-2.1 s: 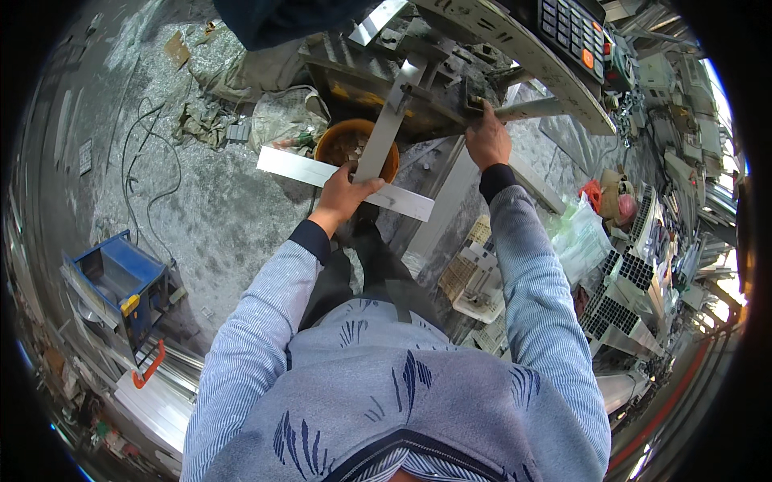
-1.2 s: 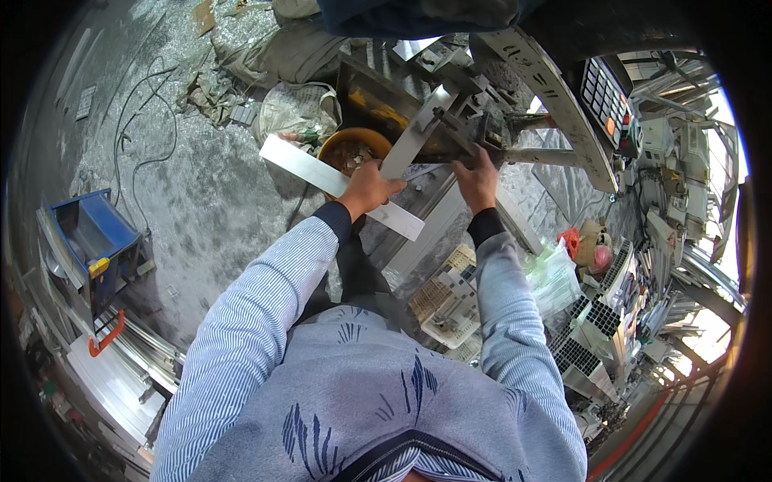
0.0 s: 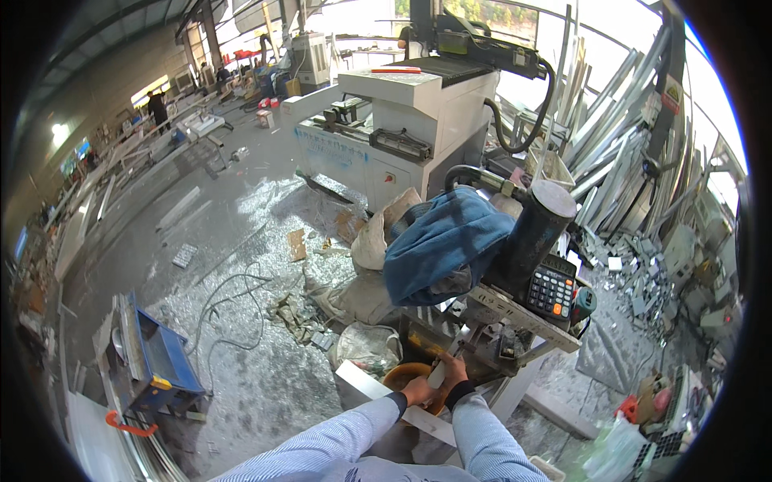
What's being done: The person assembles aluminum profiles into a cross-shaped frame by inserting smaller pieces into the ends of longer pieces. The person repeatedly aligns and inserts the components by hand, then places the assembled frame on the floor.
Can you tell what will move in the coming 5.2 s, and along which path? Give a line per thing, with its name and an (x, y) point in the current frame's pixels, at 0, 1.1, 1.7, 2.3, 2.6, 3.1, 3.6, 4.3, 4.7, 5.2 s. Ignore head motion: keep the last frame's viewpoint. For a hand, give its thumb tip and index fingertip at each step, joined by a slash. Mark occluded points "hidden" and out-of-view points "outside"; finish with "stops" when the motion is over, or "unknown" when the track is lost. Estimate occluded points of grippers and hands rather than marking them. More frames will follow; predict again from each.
square aluminum tube with punched holes: (448, 359) (451, 368) (455, 352) (433, 386) (439, 377) stops
left hand: (442, 393)/(434, 389) (449, 396)/(440, 395) (439, 399)/(435, 395) (392, 450)/(390, 443) (404, 439)/(401, 431) (409, 435)/(403, 429) (410, 433)/(404, 429) (415, 433)/(409, 427) (419, 432)/(415, 424) (421, 429)/(419, 422)
right hand: (440, 354)/(443, 353) (446, 356)/(441, 358) (441, 355)/(442, 358) (400, 406)/(406, 404) (412, 390)/(415, 389) (470, 379)/(486, 366) (502, 370)/(514, 352) (444, 365)/(455, 360) (441, 358)/(439, 363) (442, 357)/(441, 362)

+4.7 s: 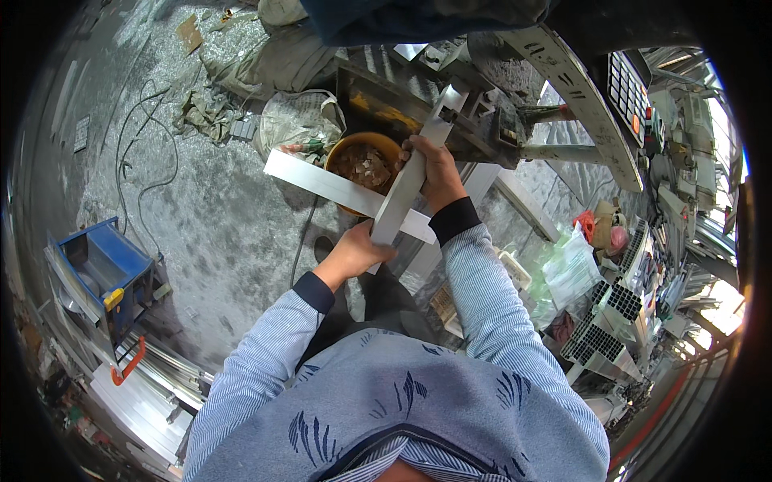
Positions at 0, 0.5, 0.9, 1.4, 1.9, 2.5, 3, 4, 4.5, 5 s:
square aluminum tube with punched holes: (416, 163) (416, 162) (418, 161) (408, 179) (397, 199) (405, 187) (407, 184) (404, 195) stops
left hand: (393, 251)/(384, 234) (395, 246)/(390, 232) (396, 247)/(389, 231) (383, 264)/(374, 246) (359, 309)/(352, 296) (367, 294)/(360, 284) (367, 294)/(359, 285) (371, 290)/(363, 280) stops
right hand: (413, 137)/(409, 143) (415, 135)/(412, 141) (414, 134)/(412, 141) (398, 159)/(398, 164) (376, 202)/(376, 200) (449, 170)/(450, 162) (501, 153)/(514, 131) (425, 121)/(420, 128) stops

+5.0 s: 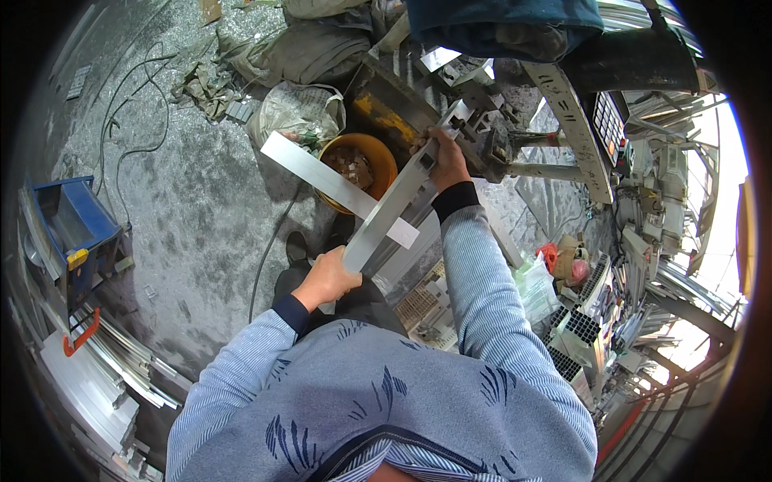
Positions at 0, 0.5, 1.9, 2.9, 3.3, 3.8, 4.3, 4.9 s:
square aluminum tube with punched holes: (402, 189) (375, 213) (554, 3) (262, 223) (359, 207) (364, 211) (359, 205) (373, 199)
left hand: (357, 276)/(350, 266) (318, 309)/(313, 294) (517, 36)/(494, 68) (144, 328)/(154, 312) (217, 292)/(200, 246) (272, 305)/(262, 285) (289, 320)/(279, 309) (295, 322)/(284, 313)
right hand: (431, 129)/(427, 134) (393, 168)/(387, 173) (406, 240)/(414, 224) (260, 227)/(255, 221) (322, 217)/(325, 187) (371, 201)/(369, 194) (374, 187)/(368, 177) (414, 150)/(421, 135)

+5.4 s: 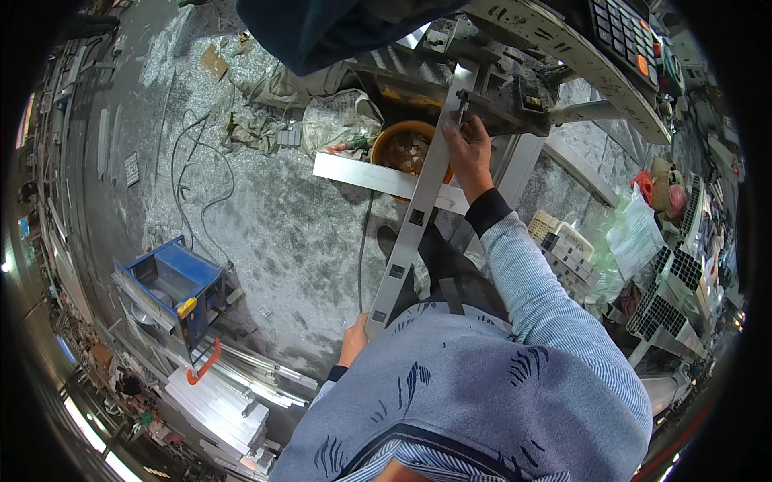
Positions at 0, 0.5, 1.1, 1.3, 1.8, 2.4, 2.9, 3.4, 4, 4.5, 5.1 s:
square aluminum tube with punched holes: (425, 195) (424, 195) (428, 189) (431, 184) (444, 142) (444, 139) (447, 138) (448, 138) (450, 144) stops
left hand: (378, 331)/(370, 317) (368, 339)/(364, 324) (387, 320)/(376, 309) (398, 302)/(386, 291) (426, 235)/(410, 225) (426, 235)/(410, 221) (428, 233)/(413, 218) (429, 232)/(412, 216) (435, 229)/(426, 211) (440, 228)/(429, 214) (436, 235)/(424, 223)
right hand: (444, 129)/(450, 115) (444, 126)/(452, 120) (454, 134)/(467, 117) (471, 156)/(481, 140) (495, 165)/(497, 154) (531, 117)/(538, 98) (530, 122)/(535, 99) (453, 113)/(454, 106) (447, 105)/(443, 113) (447, 101)/(445, 107) (443, 109)/(440, 116)

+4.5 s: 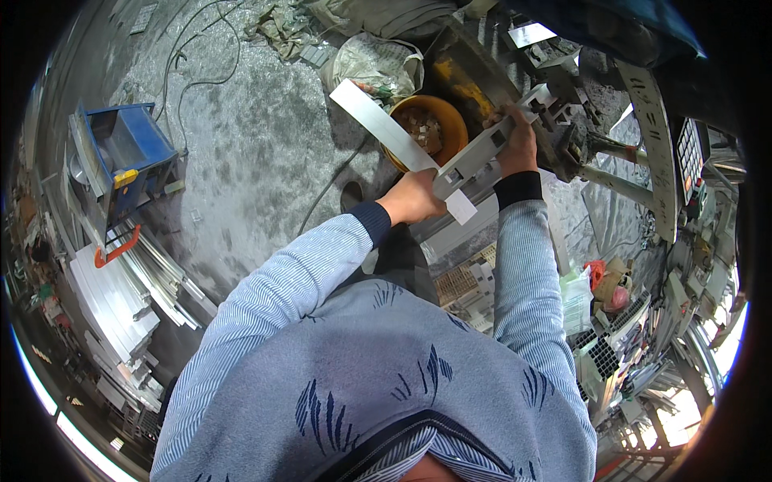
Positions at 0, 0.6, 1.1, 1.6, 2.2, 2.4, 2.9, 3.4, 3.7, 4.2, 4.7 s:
square aluminum tube with punched holes: (495, 141) (492, 141) (457, 169) (468, 158) stops
left hand: (443, 206)/(436, 189) (433, 211)/(425, 194) (376, 259)/(370, 242) (391, 245)/(384, 228) stops
right hand: (509, 104)/(503, 108) (503, 108)/(496, 112) (445, 155)/(442, 155) (511, 150)/(514, 145) (555, 160)/(574, 149) (551, 159)/(570, 148) (506, 108)/(503, 110) stops

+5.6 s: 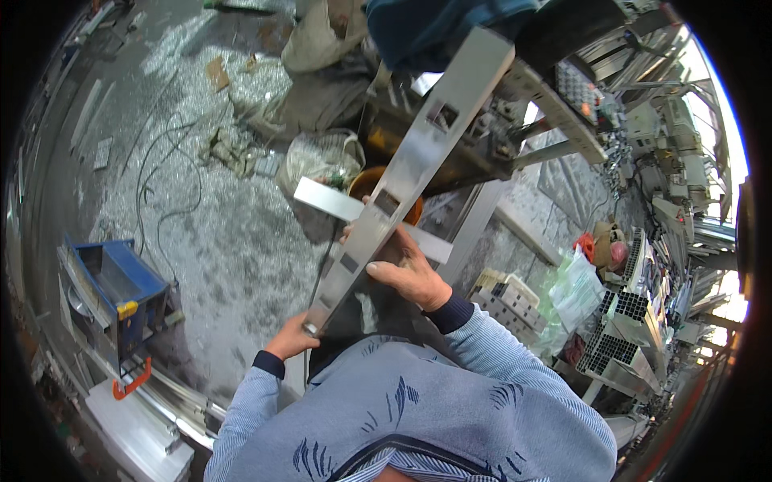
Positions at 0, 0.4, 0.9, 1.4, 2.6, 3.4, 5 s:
square aluminum tube with punched holes: (384, 207) (470, 108) (476, 225) (581, 318) (469, 57) (515, 375) (490, 325)
left hand: (320, 343)/(323, 322) (386, 289)/(384, 262) (316, 286)/(316, 280) (407, 278)/(408, 267) (393, 281)/(389, 266) (333, 267)/(327, 261) (323, 311)/(321, 309)
right hand: (371, 267)/(364, 212) (453, 117)/(485, 91) (471, 274)/(490, 251) (581, 323)/(580, 311) (474, 104)/(483, 57) (513, 365)/(513, 367) (481, 328)/(483, 332)

